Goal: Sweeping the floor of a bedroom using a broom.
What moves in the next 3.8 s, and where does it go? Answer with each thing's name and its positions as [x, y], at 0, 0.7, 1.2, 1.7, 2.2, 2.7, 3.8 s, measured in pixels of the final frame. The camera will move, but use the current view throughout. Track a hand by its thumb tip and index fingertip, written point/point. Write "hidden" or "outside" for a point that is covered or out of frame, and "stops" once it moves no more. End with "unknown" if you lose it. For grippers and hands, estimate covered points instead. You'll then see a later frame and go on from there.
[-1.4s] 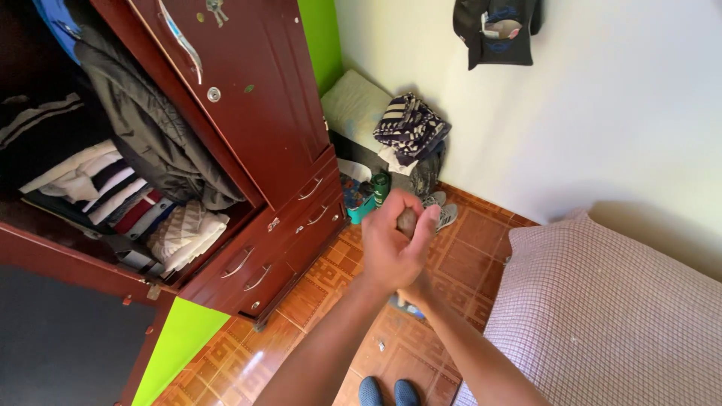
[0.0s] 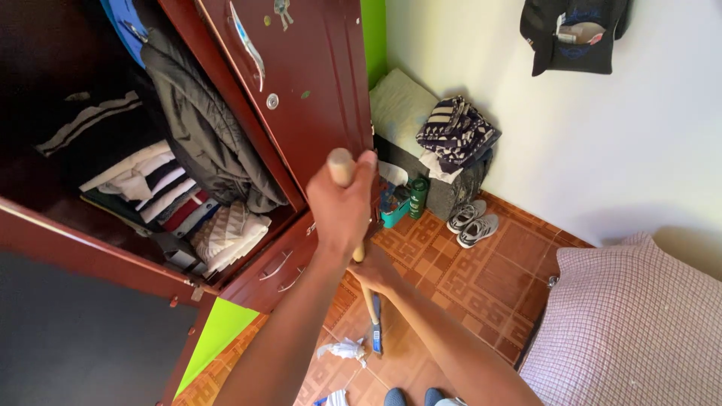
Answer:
wooden-handled broom with blue head: [360, 257] [365, 175] [358, 167] [358, 161] [358, 161] [358, 161] hidden
left hand: [367, 155]/[360, 184] [326, 117]/[321, 125] [313, 155]/[300, 161] [358, 191]/[349, 197] [431, 181]/[423, 186] [485, 206]/[478, 210] [459, 245]/[456, 238]
right hand: [341, 261]/[353, 269] [342, 202]/[340, 184] [334, 202]/[324, 185] [358, 187]/[352, 172] [442, 194]/[445, 185] [516, 223]/[518, 218] [483, 260]/[484, 261]

